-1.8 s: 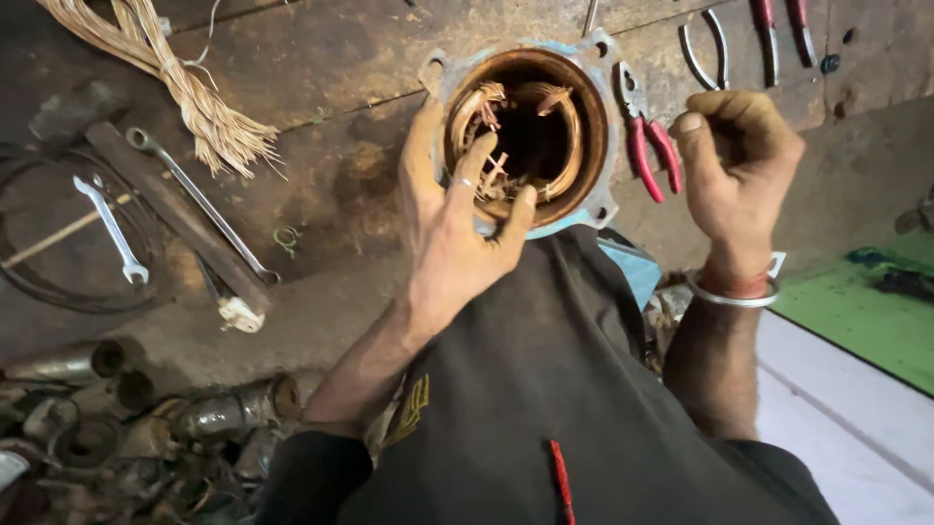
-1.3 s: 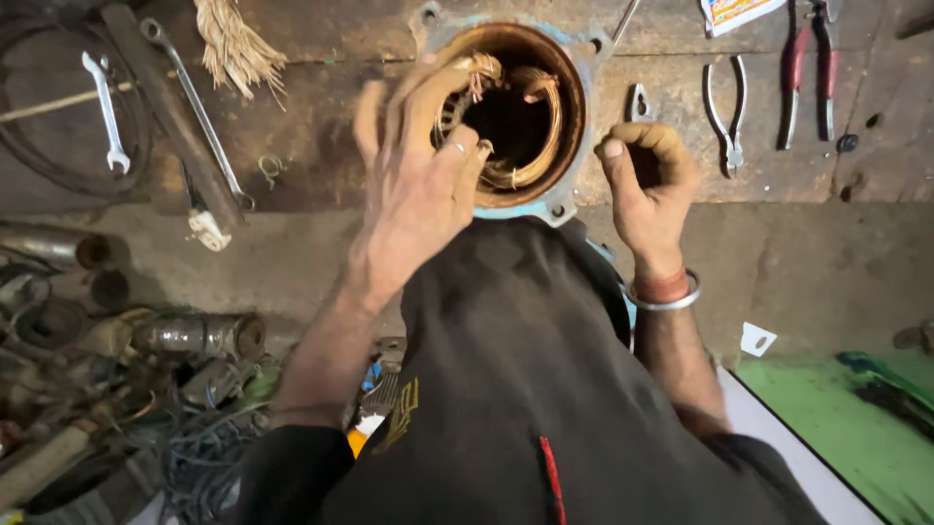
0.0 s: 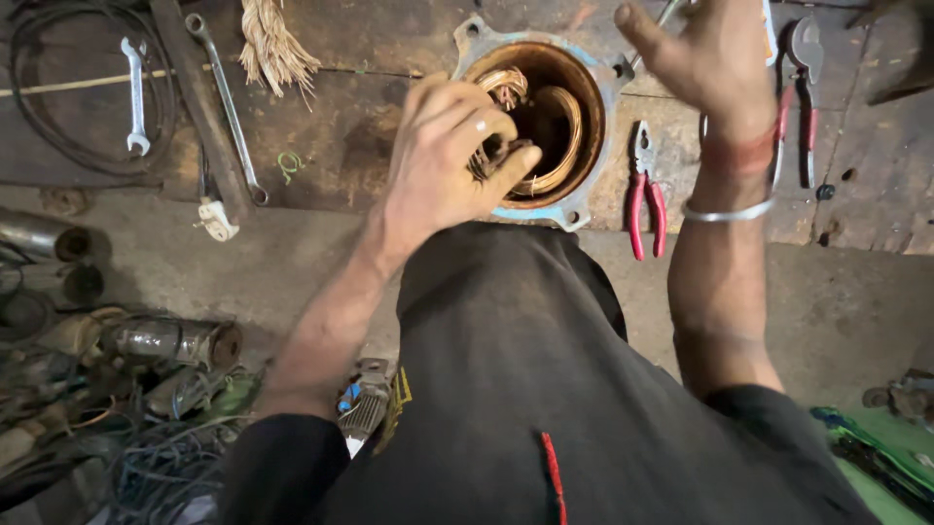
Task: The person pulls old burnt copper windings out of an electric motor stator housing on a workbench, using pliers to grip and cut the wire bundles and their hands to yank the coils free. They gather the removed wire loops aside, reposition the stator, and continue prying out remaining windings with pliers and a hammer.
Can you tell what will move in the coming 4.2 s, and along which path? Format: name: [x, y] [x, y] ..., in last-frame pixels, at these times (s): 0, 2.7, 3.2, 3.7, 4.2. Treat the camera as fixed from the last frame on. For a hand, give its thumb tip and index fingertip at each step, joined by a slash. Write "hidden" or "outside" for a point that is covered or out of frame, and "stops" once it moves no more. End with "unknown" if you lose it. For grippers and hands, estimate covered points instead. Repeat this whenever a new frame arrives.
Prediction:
red-handled combination pliers: [645, 190] [645, 190] [645, 190] [662, 192] [686, 175]
left hand: [530, 148]/[503, 131] [519, 138]/[511, 108] [530, 154]/[518, 127] [521, 166]/[524, 142] [512, 154]/[506, 138]

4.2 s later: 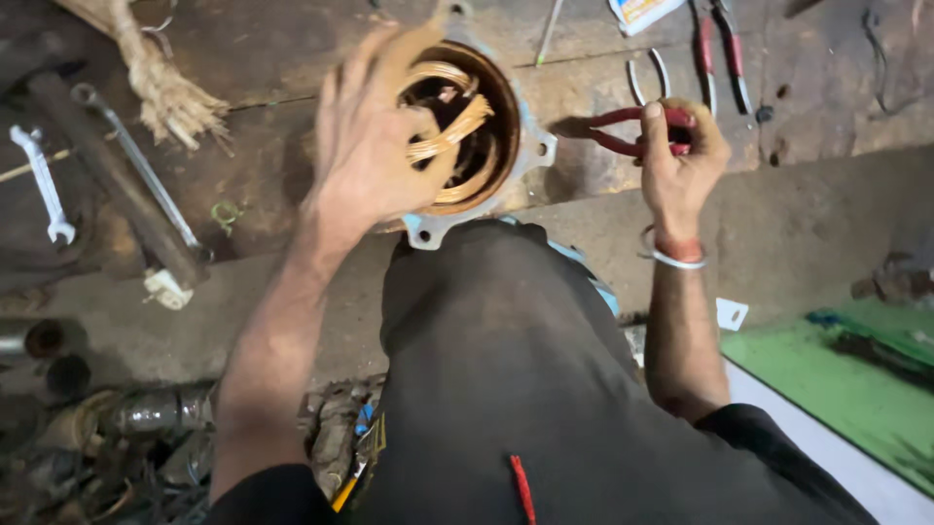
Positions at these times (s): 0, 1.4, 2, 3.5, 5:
motor stator housing with copper windings: [445, 131] [449, 113] [452, 125] [408, 100] [408, 100]
red-handled combination pliers: [620, 130] [594, 135] stops
long cable cutter with red and bare metal handles: [715, 36] [773, 21] [574, 81] [435, 64] [455, 63]
left hand: [441, 152]/[430, 137] [460, 133]/[441, 122] [376, 76]/[405, 69] [559, 184]/[432, 97] [485, 32]/[446, 16]
right hand: [651, 108]/[655, 111] outside [931, 229]/[757, 206] [496, 282]/[407, 85] [449, 246]/outside

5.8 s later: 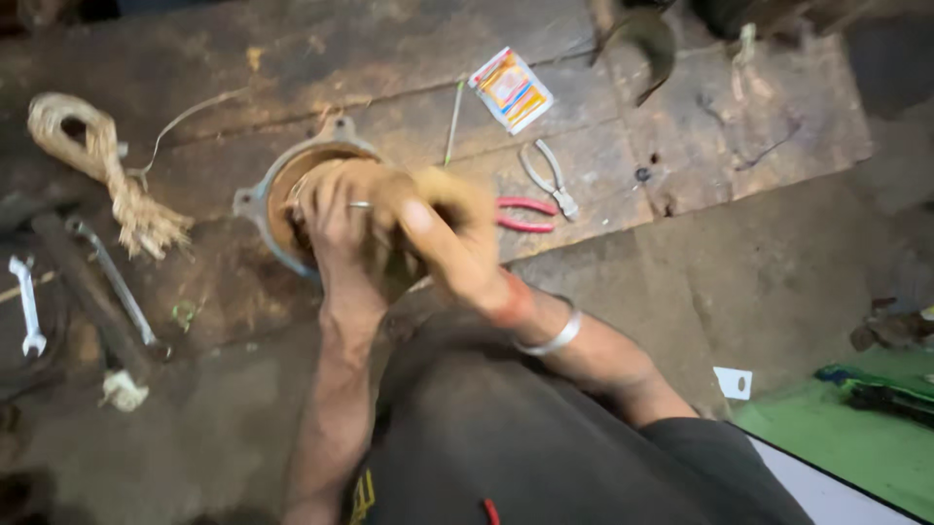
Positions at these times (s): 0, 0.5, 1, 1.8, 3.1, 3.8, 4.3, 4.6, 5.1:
motor stator housing with copper windings: [318, 207] [343, 215] [339, 216] [353, 205] [369, 193] [366, 190] [368, 195] [364, 195] [370, 205]
long cable cutter with red and bare metal handles: [397, 241] [389, 267] [374, 272] [374, 275] [405, 265] [407, 260] [413, 264] [412, 261] [425, 253]
left hand: [394, 212]/[383, 164] [350, 260]/[334, 203] [325, 210]/[306, 184] [337, 205]/[311, 208] [339, 200]/[321, 183] [340, 205]/[325, 191] [339, 209]/[320, 196] [337, 209]/[316, 198] [332, 218]/[318, 206]
right hand: [413, 212]/[395, 231] [444, 297]/[409, 277] [414, 321]/[408, 331] [414, 332]/[400, 282] [491, 344]/[417, 270] [489, 343]/[437, 311] [480, 347]/[458, 339] [490, 342]/[460, 324] [497, 326]/[463, 301]

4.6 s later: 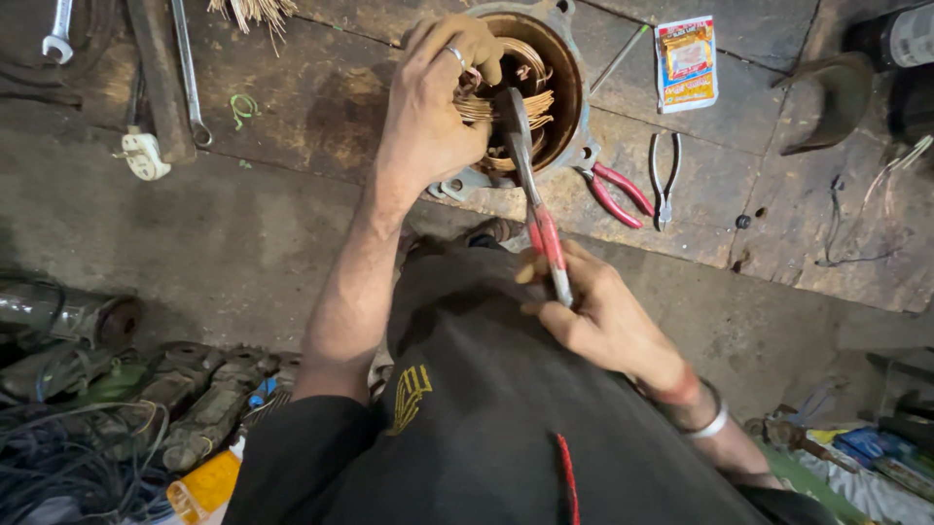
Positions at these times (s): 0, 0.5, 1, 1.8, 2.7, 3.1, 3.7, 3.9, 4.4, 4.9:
motor stator housing with copper windings: [509, 96] [508, 110] [516, 113] [512, 94] [496, 102] [485, 102] [496, 99] [494, 102] [505, 110] [513, 121]
long cable cutter with red and bare metal handles: [533, 197] [543, 194] [546, 190] [542, 196] [697, 214] [703, 185] [717, 154] stops
left hand: [485, 98]/[481, 76] [471, 103]/[474, 85] [486, 102]/[478, 99] [489, 95]/[485, 97] [431, 94]/[380, 73] [443, 80]/[399, 36] [446, 62]/[416, 15] [440, 69]/[417, 25] [444, 85]/[438, 28] unknown
right hand: [553, 310]/[533, 278] [561, 297]/[544, 257] [582, 336]/[532, 294] [569, 337]/[511, 305] [662, 258]/[649, 253] [664, 226]/[685, 215] [529, 152]/[583, 52] [494, 136]/outside [550, 79]/[577, 6] [552, 134]/[519, 9]

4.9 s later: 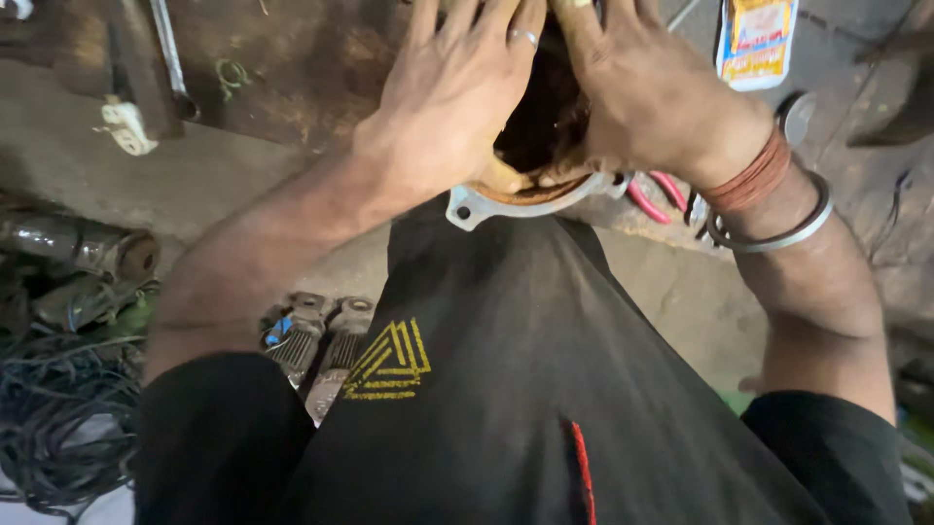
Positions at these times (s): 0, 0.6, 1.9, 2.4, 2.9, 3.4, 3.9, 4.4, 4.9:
motor stator housing with copper windings: [537, 114] [523, 95] [504, 105] [482, 105] [498, 120] [527, 121] [529, 123] [538, 106] [522, 107]
right hand: [582, 128]/outside [571, 149]/[553, 107] [530, 173]/[536, 162] [521, 190]/[527, 178] [520, 183]/[548, 128] [538, 175]/outside [544, 143]/[535, 14] [540, 116]/[556, 32] [573, 62]/outside

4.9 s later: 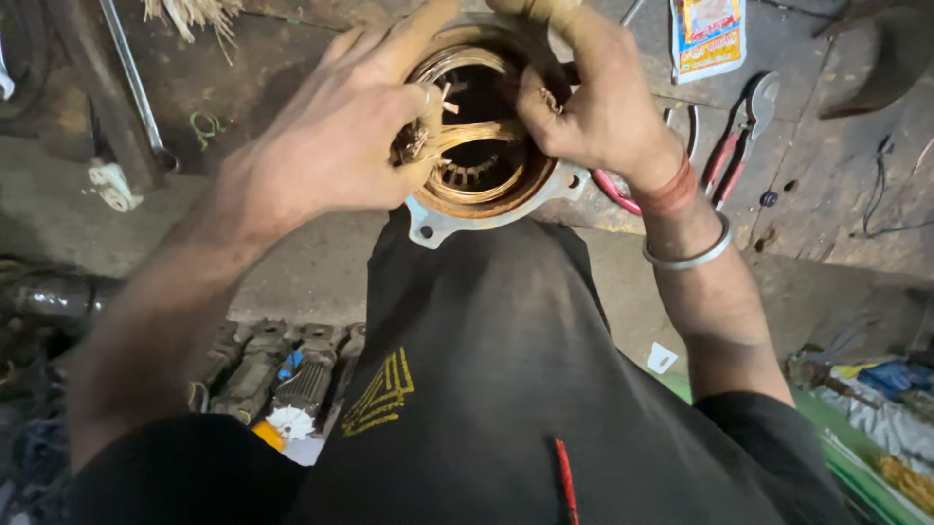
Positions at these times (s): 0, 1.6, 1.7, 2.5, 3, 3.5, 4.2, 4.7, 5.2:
motor stator housing with copper windings: [479, 124] [482, 129] [485, 129] [481, 139] [466, 140] stops
long cable cutter with red and bare metal handles: [740, 141] [808, 129] [802, 133] [573, 186] [514, 150] [524, 146] [543, 162] [527, 170] [519, 110]
left hand: [423, 156]/[427, 129] [469, 126]/[457, 79] [469, 126]/[457, 79] [450, 154]/[456, 142] [457, 93]/[458, 29] [499, 189]/[493, 5] [544, 147]/[525, 9] [502, 164]/[523, 69] [496, 90]/outside
right hand: [522, 75]/[505, 8] [919, 162]/outside [908, 168]/outside [738, 437]/[641, 352] [638, 344]/[579, 264] [554, 284]/[637, 72] [509, 275]/[503, 128] [513, 269]/[488, 188] [489, 228]/outside

